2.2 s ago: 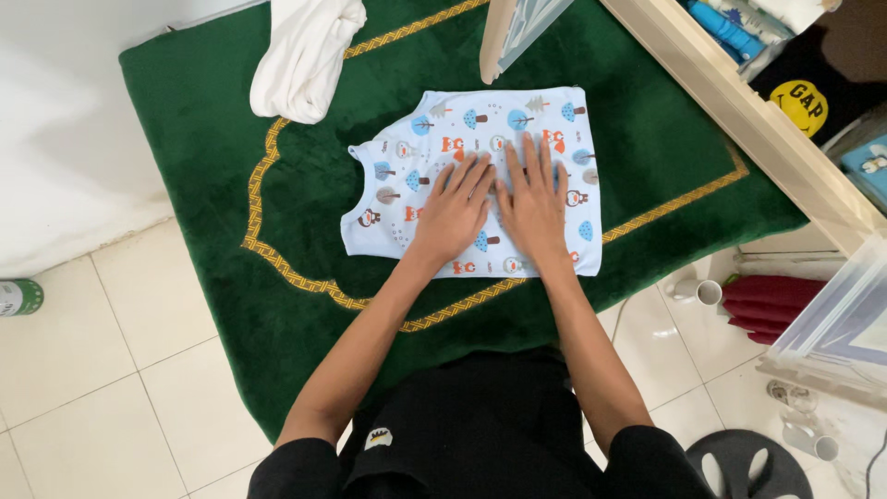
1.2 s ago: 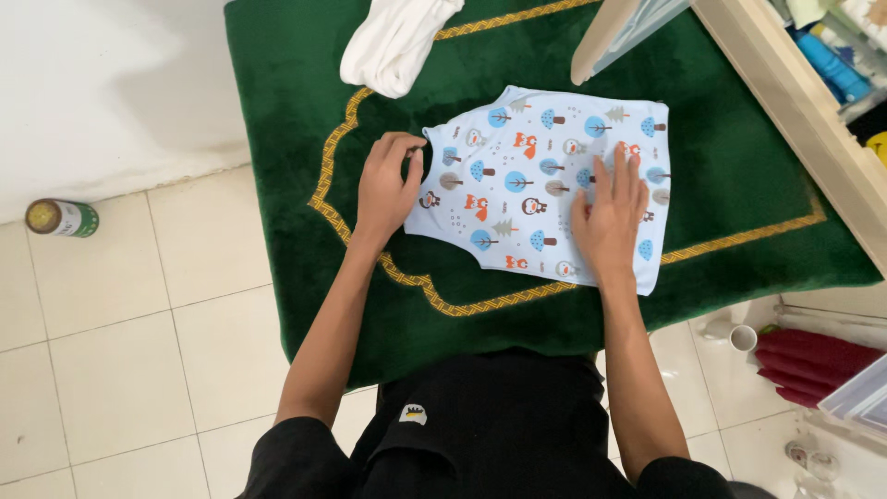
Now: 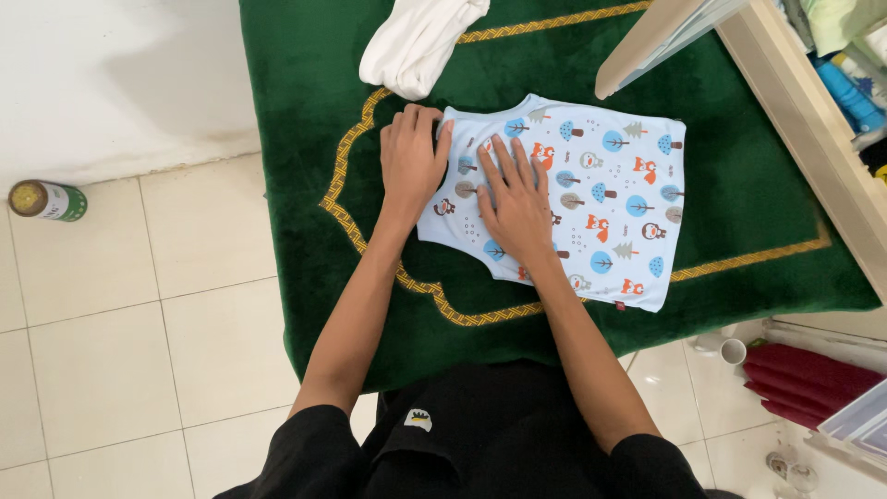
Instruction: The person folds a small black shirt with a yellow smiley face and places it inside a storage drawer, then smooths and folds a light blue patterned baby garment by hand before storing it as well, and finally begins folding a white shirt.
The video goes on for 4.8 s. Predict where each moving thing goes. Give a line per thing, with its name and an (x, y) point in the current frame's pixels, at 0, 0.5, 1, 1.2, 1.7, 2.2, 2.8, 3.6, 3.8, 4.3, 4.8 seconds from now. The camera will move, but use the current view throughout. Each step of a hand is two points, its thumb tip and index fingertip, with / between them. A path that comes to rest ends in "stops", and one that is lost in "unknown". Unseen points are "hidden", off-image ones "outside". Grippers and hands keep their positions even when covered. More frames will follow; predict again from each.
left hand: (449, 126)/(440, 117) (446, 121)/(440, 103) (502, 185)/(498, 146) (503, 187)/(499, 150) (505, 184)/(500, 147) (545, 193)/(548, 151) (545, 194)/(545, 151) (540, 230)/(548, 191) (531, 231)/(540, 190) (485, 221)/(486, 178) (546, 247)/(555, 211)
right hand: (482, 189)/(482, 149) (474, 194)/(473, 156) (519, 148)/(531, 119) (520, 136)/(534, 109) (521, 144)/(540, 103) (558, 153)/(577, 116) (649, 163)/(680, 132) (552, 224)/(564, 189) (571, 230)/(589, 195) (626, 248)/(656, 220) (564, 242)/(583, 208)

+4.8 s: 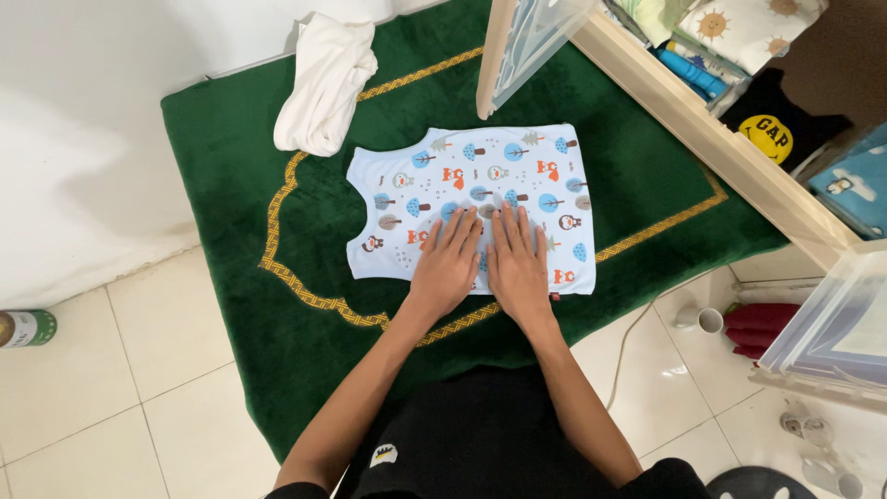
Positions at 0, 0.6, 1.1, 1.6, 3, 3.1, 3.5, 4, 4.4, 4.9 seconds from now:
light blue patterned baby shirt: (474, 209) (474, 209) (477, 205) (476, 204) (470, 207) (469, 201) (469, 194) (470, 186) stops
left hand: (477, 256)/(476, 222) (440, 263)/(435, 226) (452, 292)/(449, 275) (448, 287)/(447, 278) (430, 281)/(431, 269) (430, 252)/(432, 239) (428, 173)/(429, 162) (430, 153)/(431, 143) (448, 162)/(445, 140) (488, 192)/(485, 156)
right hand: (491, 247)/(500, 213) (546, 253)/(567, 218) (560, 291)/(554, 268) (560, 287)/(562, 274) (586, 284)/(581, 269) (589, 259)/(587, 245) (572, 176)/(573, 164) (572, 153)/(570, 142) (534, 169)/(541, 143) (501, 187)/(512, 150)

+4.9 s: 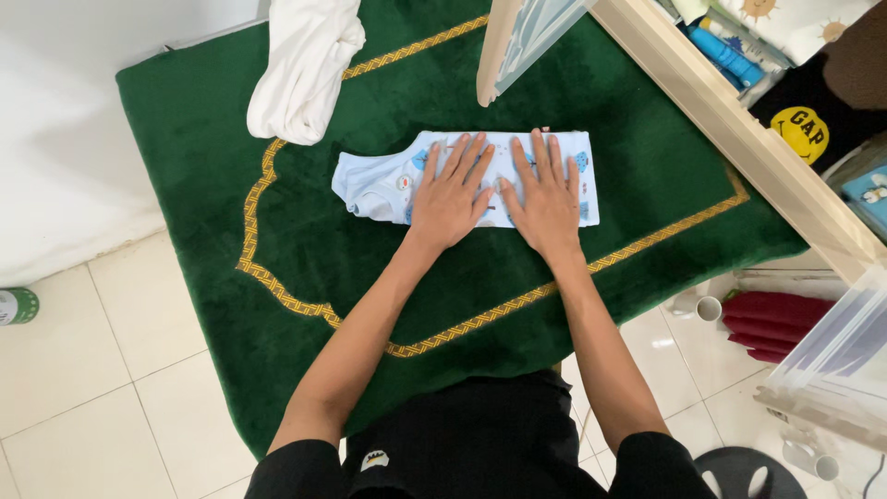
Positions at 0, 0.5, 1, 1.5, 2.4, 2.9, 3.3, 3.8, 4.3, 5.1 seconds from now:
light blue patterned baby shirt: (471, 179) (471, 179) (472, 185) (472, 188) (474, 237) (477, 231) (475, 231) stops
left hand: (490, 189)/(488, 148) (454, 200)/(443, 160) (439, 239)/(439, 223) (428, 236)/(436, 225) (438, 217)/(441, 206) (439, 186)/(438, 180) (454, 193)/(456, 175) (504, 226)/(508, 187) (507, 229)/(508, 188) (575, 286)/(575, 282)
right hand: (504, 182)/(517, 142) (555, 184)/(580, 147) (574, 246)/(572, 219) (580, 236)/(581, 227) (582, 226)/(589, 214) (590, 202)/(595, 196) (578, 207)/(584, 188) (513, 228)/(529, 188) (551, 228)/(587, 188) (581, 209)/(590, 201)

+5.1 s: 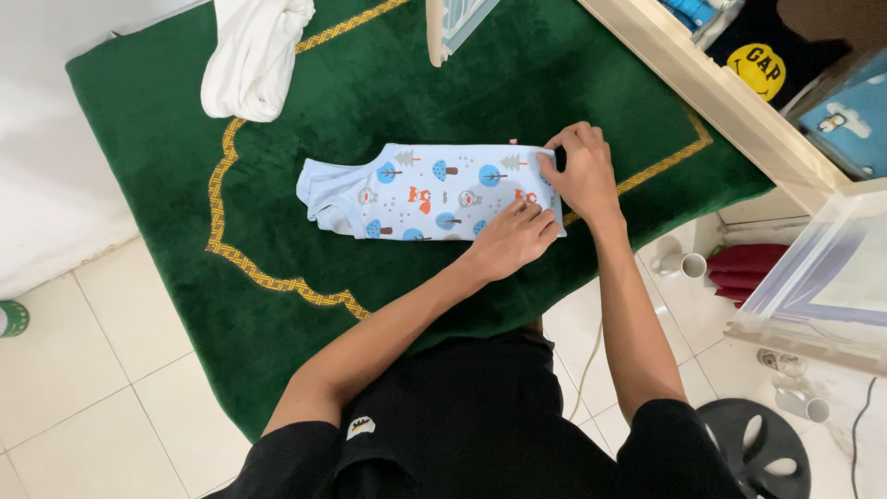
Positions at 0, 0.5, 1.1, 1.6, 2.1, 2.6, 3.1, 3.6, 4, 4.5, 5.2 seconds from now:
light blue patterned baby shirt: (435, 191) (459, 187) (466, 186) (466, 186) (461, 189) (461, 188) stops
left hand: (545, 234)/(544, 230) (567, 232)/(563, 224) (491, 189)/(490, 148) (489, 197)/(484, 151) (387, 203)/(385, 181) (341, 185)/(326, 181) (334, 168)/(324, 157) (336, 168)/(323, 164) (336, 170)/(322, 149) (438, 185)/(433, 149) (449, 192)/(434, 147)
right hand: (543, 158)/(552, 149) (574, 151)/(580, 134) (499, 181)/(504, 144) (525, 180)/(549, 138) (525, 181)/(552, 140) (382, 221)/(370, 203) (380, 220)/(367, 199) (384, 216)/(375, 186) (387, 217)/(383, 171) (446, 183)/(445, 150) (501, 180)/(521, 140)

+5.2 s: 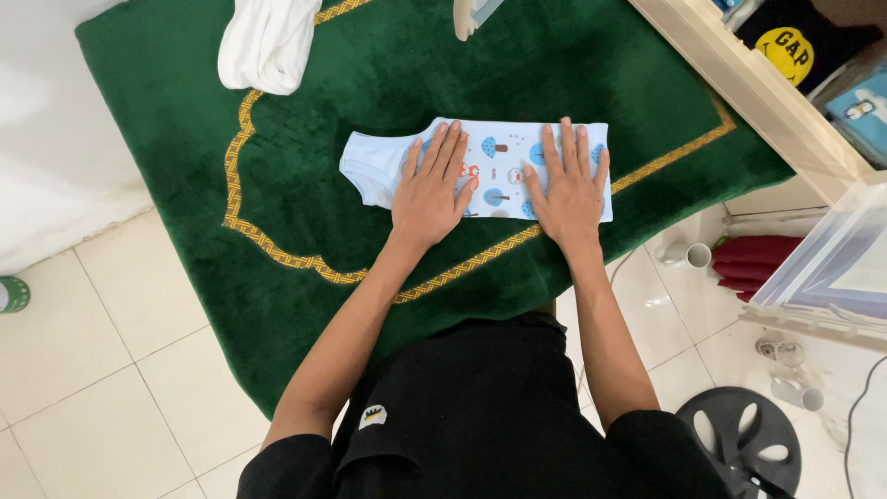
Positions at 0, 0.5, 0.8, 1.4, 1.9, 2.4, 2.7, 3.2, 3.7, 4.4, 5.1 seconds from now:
left hand: (474, 180)/(460, 134) (475, 180)/(462, 134) (477, 181)/(464, 135) (562, 221)/(571, 205) (607, 224)/(602, 219) (607, 231)/(606, 225) (580, 196)/(587, 178) (550, 176)/(553, 137) (505, 188)/(499, 139) (472, 180)/(471, 141) (495, 176)/(487, 131)
right hand: (528, 170)/(550, 129) (524, 168)/(552, 130) (515, 176)/(530, 136) (623, 209)/(631, 198) (622, 218)/(628, 212) (632, 215)/(635, 208) (615, 195)/(621, 182) (563, 163)/(575, 127) (556, 172)/(586, 130) (524, 172)/(543, 131) (545, 166)/(577, 125)

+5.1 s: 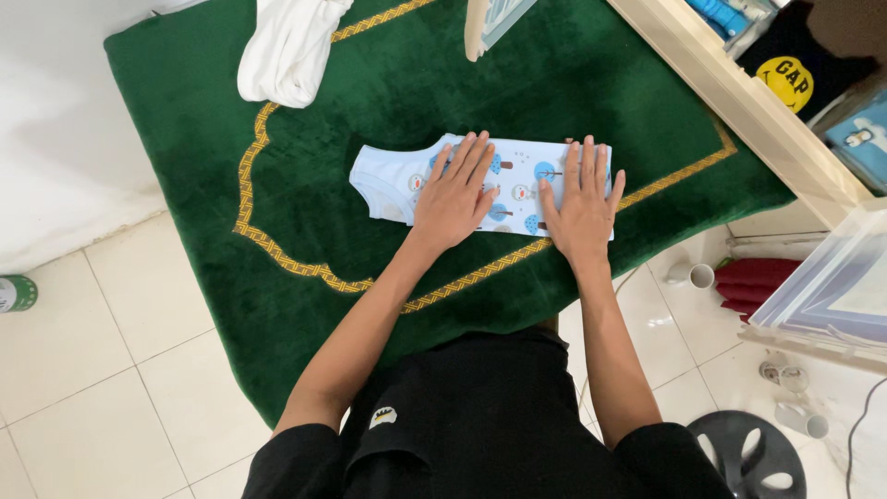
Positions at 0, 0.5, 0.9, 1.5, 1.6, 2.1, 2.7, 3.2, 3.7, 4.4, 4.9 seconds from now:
light blue patterned baby shirt: (486, 184) (486, 184) (488, 192) (505, 195) (515, 193) (530, 188) (530, 194) (529, 193) (511, 191) stops
left hand: (495, 191)/(489, 148) (371, 174)/(373, 156) (354, 169)/(348, 167) (404, 176)/(393, 170) (433, 191)/(423, 174) (453, 208)/(450, 183) (462, 154)/(460, 139) (464, 149)/(455, 142) (438, 148)/(428, 137) (439, 193)/(423, 151) (453, 205)/(440, 154)
right hand: (545, 184)/(577, 145) (497, 194)/(510, 155) (416, 207)/(417, 166) (428, 189)/(426, 167) (450, 178)/(440, 163) (520, 182)/(527, 158) (455, 229)/(462, 207) (451, 232)/(447, 218) (434, 237)/(433, 218) (493, 183)/(505, 179) (510, 185)/(518, 169)

